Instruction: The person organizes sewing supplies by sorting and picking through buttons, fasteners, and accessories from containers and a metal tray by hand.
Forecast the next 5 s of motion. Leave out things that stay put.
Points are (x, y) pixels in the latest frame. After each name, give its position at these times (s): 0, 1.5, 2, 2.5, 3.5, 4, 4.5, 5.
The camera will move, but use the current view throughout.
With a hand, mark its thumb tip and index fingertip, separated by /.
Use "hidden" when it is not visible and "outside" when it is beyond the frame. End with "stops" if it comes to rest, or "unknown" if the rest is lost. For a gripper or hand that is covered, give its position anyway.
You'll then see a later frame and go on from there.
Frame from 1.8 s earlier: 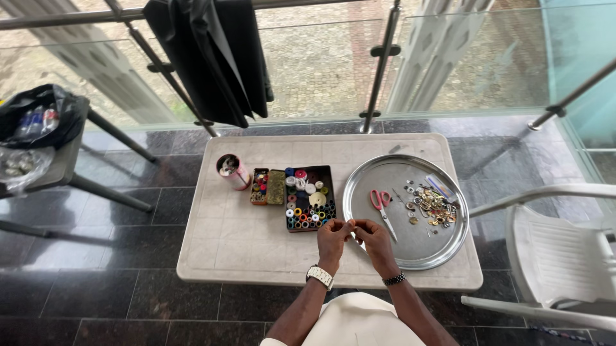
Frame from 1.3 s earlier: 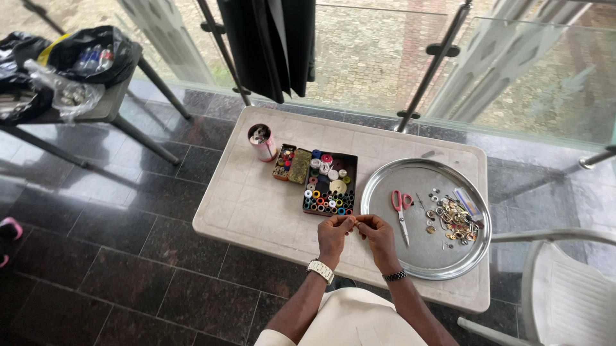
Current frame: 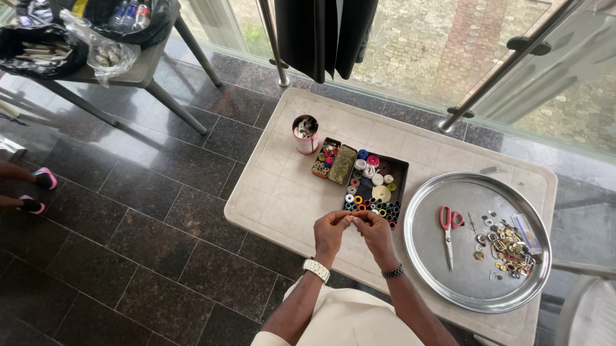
small pale button: (351, 218) hidden (337, 155) (338, 152) (338, 153) (337, 149) hidden hidden
left hand: (350, 217)/(351, 213) (337, 168)/(334, 157) (334, 171)/(335, 158) (337, 170)/(333, 157) (332, 172)/(329, 160) (328, 170)/(326, 158) (331, 171)/(331, 161) (328, 192)/(327, 176)
right hand: (353, 218)/(351, 216) (340, 161)/(341, 161) (340, 155)/(341, 153) (341, 154)/(342, 150) (340, 155)/(343, 155) (341, 149)/(343, 146) (334, 173)/(333, 169) (332, 190)/(331, 176)

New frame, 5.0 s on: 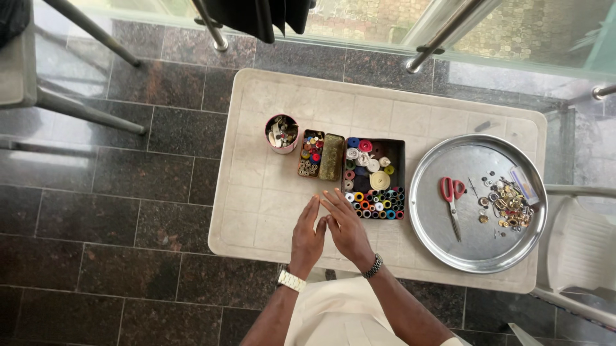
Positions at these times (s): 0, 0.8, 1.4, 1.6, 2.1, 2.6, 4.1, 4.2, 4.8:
left hand: (324, 218)/(317, 196) (382, 250)/(382, 224) (450, 307)/(456, 280) (474, 324)/(485, 296) (484, 319)/(504, 294) (476, 303)/(496, 279) (528, 274)/(526, 256) (517, 269)/(516, 250) (487, 254)/(493, 236)
right hand: (330, 216)/(323, 199) (393, 252)/(392, 227) (456, 305)/(464, 279) (473, 312)/(486, 286) (488, 316)/(506, 293) (482, 299)/(499, 278) (534, 264)/(535, 256) (531, 259)/(534, 250) (534, 242)/(533, 235)

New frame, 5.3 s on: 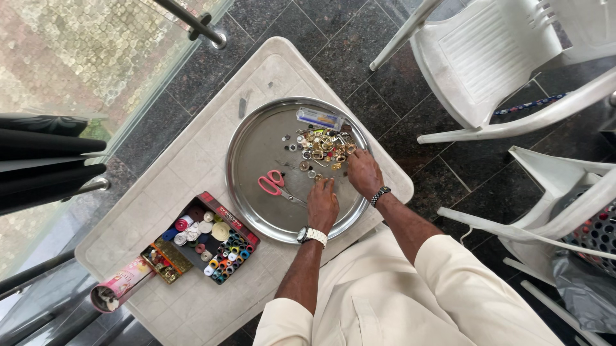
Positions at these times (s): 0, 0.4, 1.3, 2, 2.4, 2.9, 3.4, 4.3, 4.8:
dark round metal-rimmed button: hidden (354, 170) (360, 198) (330, 258) (317, 298) (310, 310) (301, 300) (302, 303) (308, 294)
small gold button: hidden hidden (335, 199) (320, 264) (312, 297) hidden hidden (295, 302) (301, 292)
left hand: (334, 194)/(332, 179) (330, 171)/(332, 166) (337, 202)/(333, 191) (322, 266)/(320, 252) (312, 298)/(310, 284) (313, 326)/(311, 308) (295, 303)/(294, 286) (296, 307)/(294, 292) (302, 296)/(301, 281)
right hand: (352, 161)/(351, 161) (355, 171)/(355, 169) (364, 196)/(356, 192) (335, 262)/(334, 247) (322, 303)/(321, 288) (320, 309)/(317, 298) (320, 237)/(319, 229) (308, 192)/(312, 185) (317, 182)/(322, 179)

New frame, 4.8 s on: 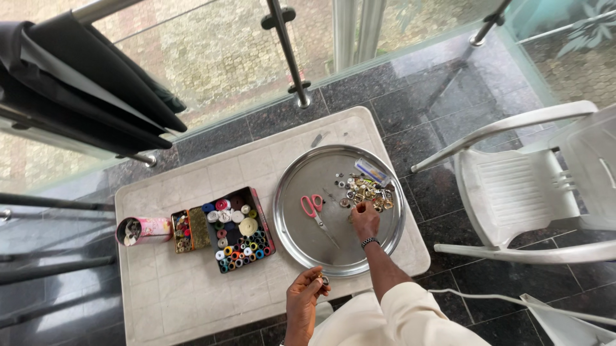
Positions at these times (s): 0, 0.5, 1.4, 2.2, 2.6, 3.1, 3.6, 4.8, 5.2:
dark round metal-rimmed button: (324, 281) (319, 285) (275, 304) (265, 311) (255, 319) (222, 324) (172, 327) (148, 306) (143, 290)
small gold button: (319, 277) (314, 281) hidden hidden hidden hidden hidden (145, 302) (162, 250)
small silver ring fastener: (355, 207) (357, 219) (287, 297) hidden hidden hidden hidden hidden hidden
left hand: (320, 279)/(322, 269) (314, 284)/(316, 272) (269, 304)/(273, 292) (262, 316)/(265, 303) (252, 316)/(254, 304) (220, 324)/(223, 313) (172, 326)/(175, 316) (146, 302)/(150, 295) (137, 290)/(143, 283)
right hand: (354, 209)/(358, 208) (356, 220)/(355, 217) (285, 302)/(285, 295) (267, 315)/(267, 303) (254, 324)/(250, 313) (221, 337)/(214, 326) (173, 332)/(172, 319) (138, 300)/(144, 297) (158, 249)/(165, 249)

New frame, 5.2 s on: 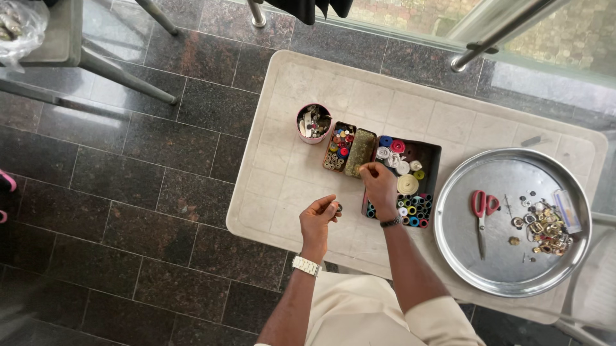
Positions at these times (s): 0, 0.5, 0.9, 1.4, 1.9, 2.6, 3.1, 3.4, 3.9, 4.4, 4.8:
dark round metal-rimmed button: (339, 207) (327, 205) (326, 200) (320, 197) (319, 196) (348, 161) (347, 143) (359, 143) stops
small gold button: (362, 170) (353, 151) (354, 154) hidden hidden hidden hidden hidden hidden hidden hidden
left hand: (335, 203)/(335, 197) (323, 200)/(325, 195) (323, 198)/(325, 193) (315, 197)/(318, 192) (315, 197)/(318, 193) (344, 162)/(346, 158) (335, 170)/(336, 162) (339, 172)/(341, 163) (403, 227)/(422, 216) (365, 179)/(381, 158) (341, 168)/(351, 148)
right hand: (361, 168)/(361, 169) (357, 153)/(359, 154) (358, 153)/(363, 154) (365, 148)/(368, 143) (361, 141)/(366, 139) (352, 164)/(351, 162) (350, 146)/(352, 143) (362, 152)/(366, 146) (360, 149)/(362, 143) (362, 148)/(364, 141) (363, 150)/(363, 136)

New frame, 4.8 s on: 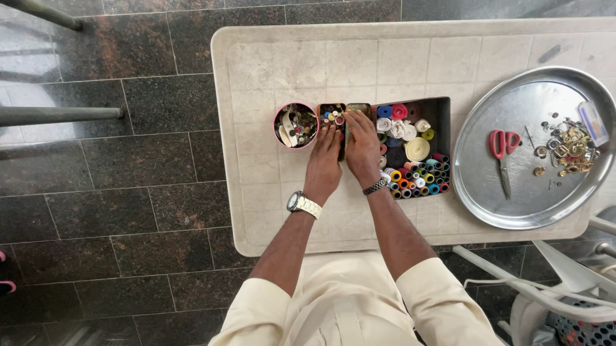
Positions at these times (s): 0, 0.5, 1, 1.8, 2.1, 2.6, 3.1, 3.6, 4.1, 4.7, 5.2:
left hand: (331, 157)/(336, 131) (334, 149)/(339, 125) (345, 171)/(349, 143) (450, 216)/(466, 189) (492, 244)/(514, 218) (532, 250)/(555, 226) (547, 244)/(570, 224) (585, 215)/(598, 193) (579, 155)/(581, 139) (561, 123)/(564, 117) (571, 153)/(574, 147)
right hand: (351, 130)/(346, 114) (358, 138)/(354, 114) (368, 164)/(367, 145) (465, 221)/(471, 193) (506, 249)/(520, 223) (543, 255)/(570, 233) (566, 253)/(588, 232) (597, 219)/(613, 196) outside outside (586, 133)/(584, 126)

